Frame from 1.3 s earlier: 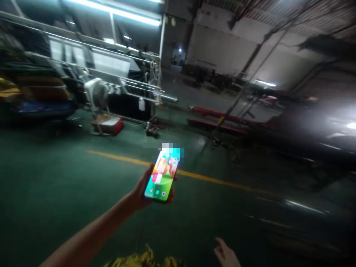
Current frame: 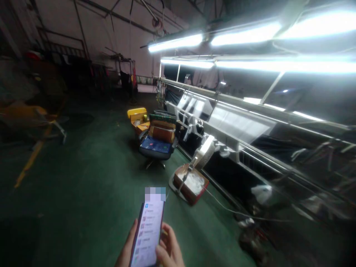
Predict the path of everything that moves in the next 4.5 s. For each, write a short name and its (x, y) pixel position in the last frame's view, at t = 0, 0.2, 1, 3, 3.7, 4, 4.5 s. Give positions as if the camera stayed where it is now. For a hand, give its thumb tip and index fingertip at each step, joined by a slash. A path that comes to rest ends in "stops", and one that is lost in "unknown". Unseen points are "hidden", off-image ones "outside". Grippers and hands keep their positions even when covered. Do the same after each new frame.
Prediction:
smartphone in dark case: (148, 233) (151, 177) (171, 118) (179, 128) (180, 125) (178, 123) (174, 120)
left hand: (143, 221)/(160, 216) (148, 168)/(162, 171) (169, 117)/(175, 120) (181, 128)/(178, 129) (180, 124)/(181, 126) (178, 123)/(180, 124) (174, 120)/(176, 121)
right hand: (157, 250)/(156, 228) (161, 172)/(159, 172) (174, 117)/(174, 117) (179, 126)/(180, 128) (181, 124)/(181, 125) (180, 123)/(180, 124) (179, 140)/(179, 141)

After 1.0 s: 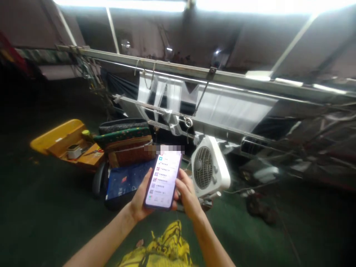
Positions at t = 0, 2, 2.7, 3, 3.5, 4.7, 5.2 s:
smartphone in dark case: (164, 179) (159, 140) (156, 131) (151, 129) (142, 125) (137, 123) (137, 123)
left hand: (154, 171)/(176, 177) (162, 138)/(160, 144) (156, 129)/(159, 134) (151, 127)/(155, 130) (140, 123)/(146, 125) (135, 122)/(141, 124) (135, 121)/(142, 122)
right hand: (174, 178)/(169, 171) (160, 139)/(161, 140) (158, 130)/(159, 131) (154, 128)/(155, 128) (159, 146)/(160, 147) unknown

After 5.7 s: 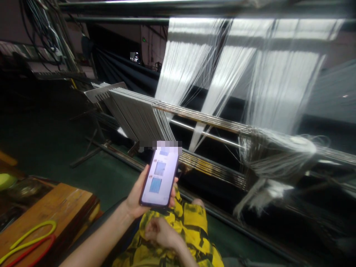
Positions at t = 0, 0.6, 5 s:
smartphone in dark case: (160, 176) (161, 192) (203, 179)
left hand: (151, 167)/(175, 173) (151, 181)/(174, 186) unknown
right hand: (140, 234)/(148, 236) (168, 189)/(166, 178) (210, 177)/(211, 164)

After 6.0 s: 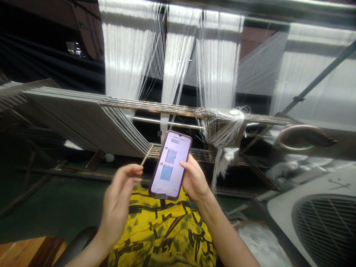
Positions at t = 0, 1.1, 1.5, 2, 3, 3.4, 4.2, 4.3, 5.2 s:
smartphone in dark case: (170, 165) (156, 166) (154, 169) (156, 170) (159, 171) stops
left hand: (134, 175)/(141, 170) (143, 170)/(161, 166) (143, 172)/(160, 171) (145, 172)/(163, 172) (145, 176)/(170, 181) stops
right hand: (179, 161)/(178, 149) (156, 191)/(159, 165) (161, 190)/(160, 166) (164, 183)/(162, 163) (171, 160)/(168, 150) (170, 163)/(169, 151) (167, 167)/(168, 151) stops

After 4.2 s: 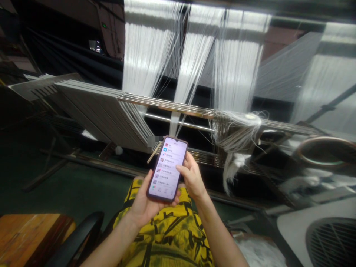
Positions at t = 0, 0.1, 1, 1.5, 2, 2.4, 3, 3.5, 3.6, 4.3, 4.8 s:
right hand: (176, 165)/(177, 149) (176, 164)/(178, 149) (176, 164)/(177, 150) (176, 163)/(176, 150) (180, 161)/(177, 150) (180, 161)/(177, 151) (180, 162)/(178, 152) (180, 163)/(177, 152) (180, 163)/(177, 153) (180, 166)/(176, 160) (180, 169)/(175, 162)

